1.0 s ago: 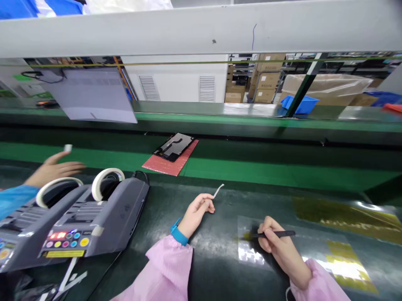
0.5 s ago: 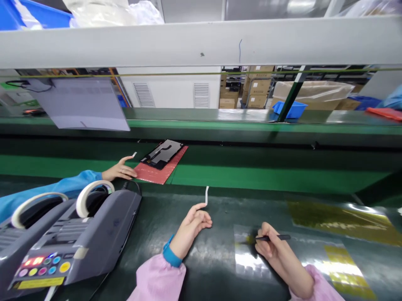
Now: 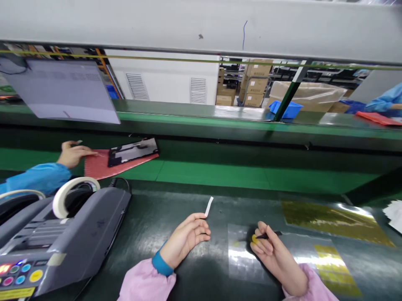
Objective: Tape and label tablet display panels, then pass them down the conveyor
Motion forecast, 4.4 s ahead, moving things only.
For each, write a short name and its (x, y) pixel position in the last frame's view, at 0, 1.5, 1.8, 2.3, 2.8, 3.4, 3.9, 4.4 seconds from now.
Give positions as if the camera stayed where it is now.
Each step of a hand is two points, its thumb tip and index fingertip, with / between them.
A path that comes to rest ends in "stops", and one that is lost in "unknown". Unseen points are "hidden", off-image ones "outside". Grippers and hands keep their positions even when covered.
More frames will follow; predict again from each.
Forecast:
small yellow tape piece: (254, 239) (243, 228) stops
right hand: (265, 225)/(266, 237) (264, 223)/(260, 228) stops

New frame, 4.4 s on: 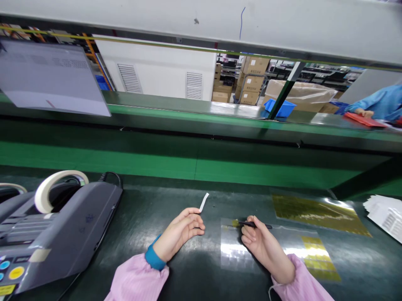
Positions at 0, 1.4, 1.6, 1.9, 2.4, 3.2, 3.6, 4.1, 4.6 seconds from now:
white tape strip: (204, 201) (205, 198) (206, 197) (206, 197) (207, 198) (204, 199) (195, 200) (197, 202) (200, 198)
left hand: (198, 216)/(199, 213) (201, 215)/(201, 207) (201, 212)/(200, 207) (204, 212)/(201, 206) (203, 214)/(199, 207) (204, 212)/(196, 206) (202, 215)/(190, 205) (200, 224)/(192, 211) (200, 224)/(196, 210)

